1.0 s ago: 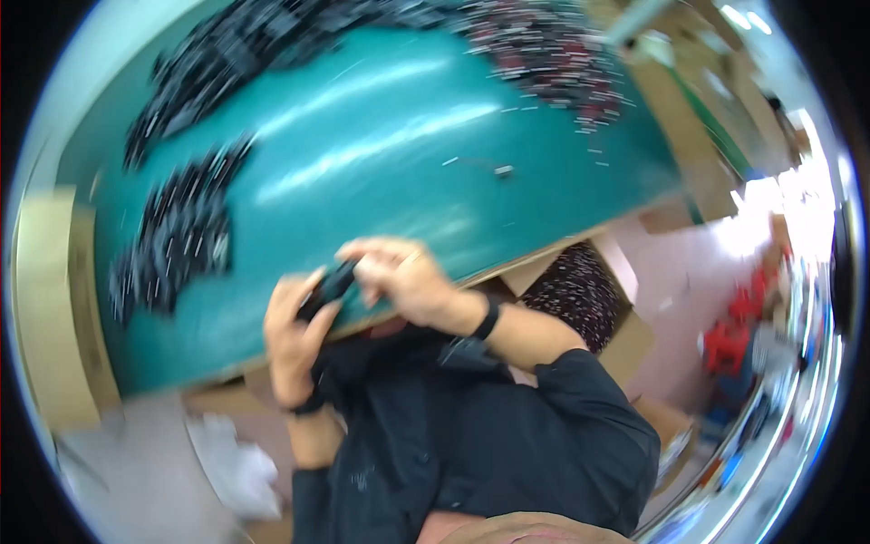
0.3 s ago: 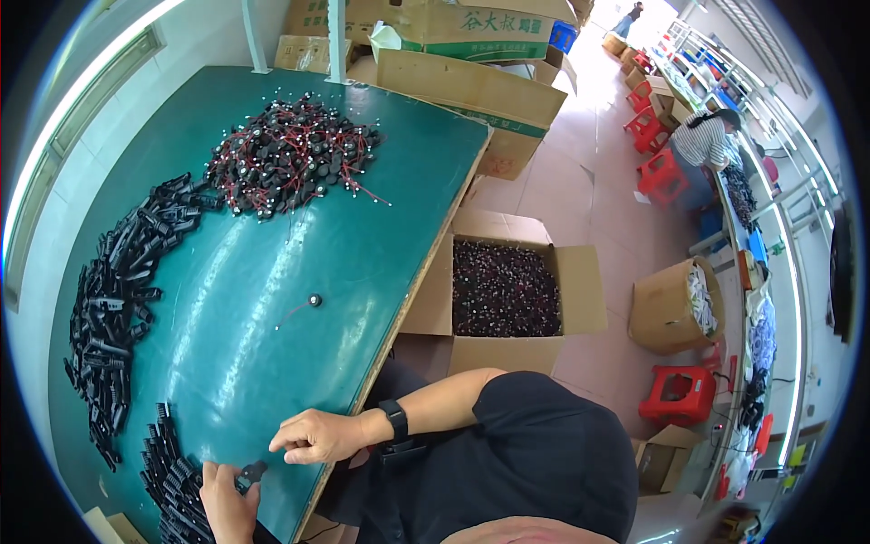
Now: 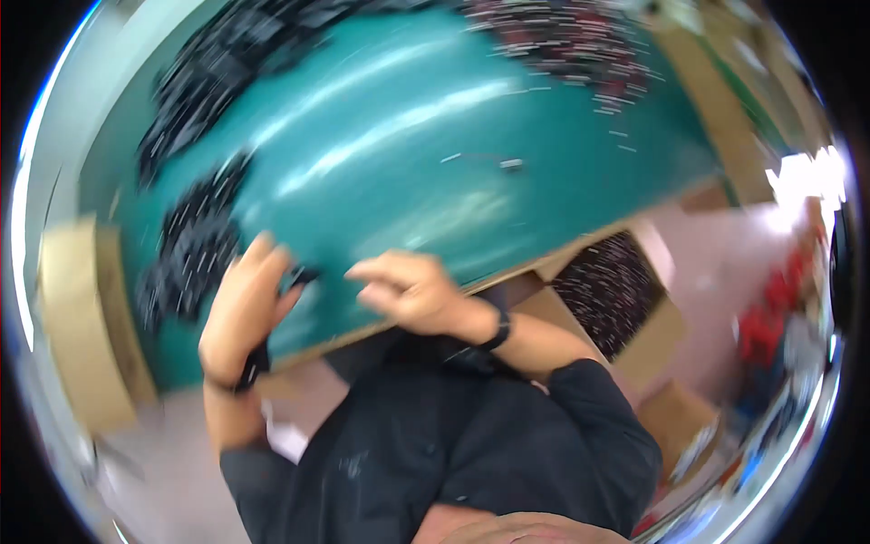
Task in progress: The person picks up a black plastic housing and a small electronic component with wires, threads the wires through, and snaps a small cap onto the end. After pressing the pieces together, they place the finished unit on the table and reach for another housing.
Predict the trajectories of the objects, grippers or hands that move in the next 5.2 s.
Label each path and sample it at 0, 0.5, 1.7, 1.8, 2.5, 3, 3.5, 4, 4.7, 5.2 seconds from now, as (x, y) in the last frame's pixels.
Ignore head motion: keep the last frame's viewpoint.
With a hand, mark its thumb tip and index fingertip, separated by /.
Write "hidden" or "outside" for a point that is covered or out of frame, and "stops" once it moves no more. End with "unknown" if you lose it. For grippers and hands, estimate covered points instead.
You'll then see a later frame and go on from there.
black plastic housing: (295, 277) (282, 290) (241, 170) (234, 176) (239, 179) (248, 164) (244, 161) (252, 178) (242, 175) (242, 175)
small round electronic component with wires: (511, 165) (511, 165) (511, 165) (511, 165) (511, 165) (511, 165) (511, 165) (511, 165) (511, 165) (468, 166)
left hand: (295, 291)/(286, 266) (285, 304)/(269, 277) (295, 310)/(271, 298) (294, 310)/(271, 299) (295, 309)/(273, 299) (293, 309)/(272, 299) (292, 312)/(271, 305) (291, 312)/(273, 304) (290, 313)/(276, 302) (291, 240)/(275, 210)
right hand: (366, 293)/(355, 273) (364, 290)/(348, 271) (252, 194)/(252, 156) (243, 204)/(239, 168) (250, 205)/(255, 171) (248, 190)/(261, 155) (255, 192)/(250, 165) (295, 161)/(281, 166) (501, 173)/(503, 149) (470, 174)/(468, 151)

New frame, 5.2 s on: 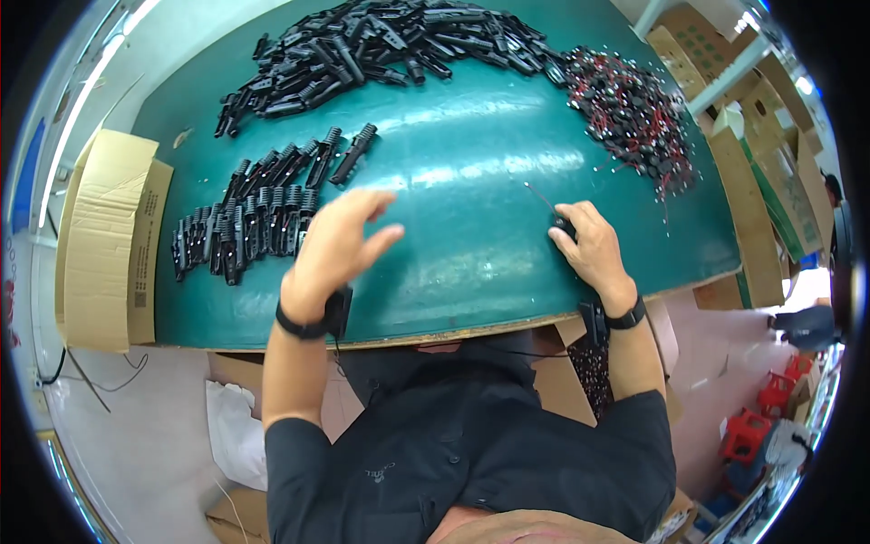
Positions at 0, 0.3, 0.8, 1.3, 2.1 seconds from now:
small round electronic component with wires: (560, 224) (572, 226) (553, 225) (548, 233) (507, 252)
black plastic housing: hidden hidden (397, 71) (464, 258) (421, 273)
left hand: (397, 232)/(391, 200) (393, 85)/(400, 63) (393, 82)/(401, 69) (469, 269)/(467, 242) (416, 291)/(414, 262)
right hand: (558, 232)/(562, 212) (564, 239)/(572, 211) (547, 236)/(550, 219) (549, 235)/(547, 229) (512, 250)/(502, 238)

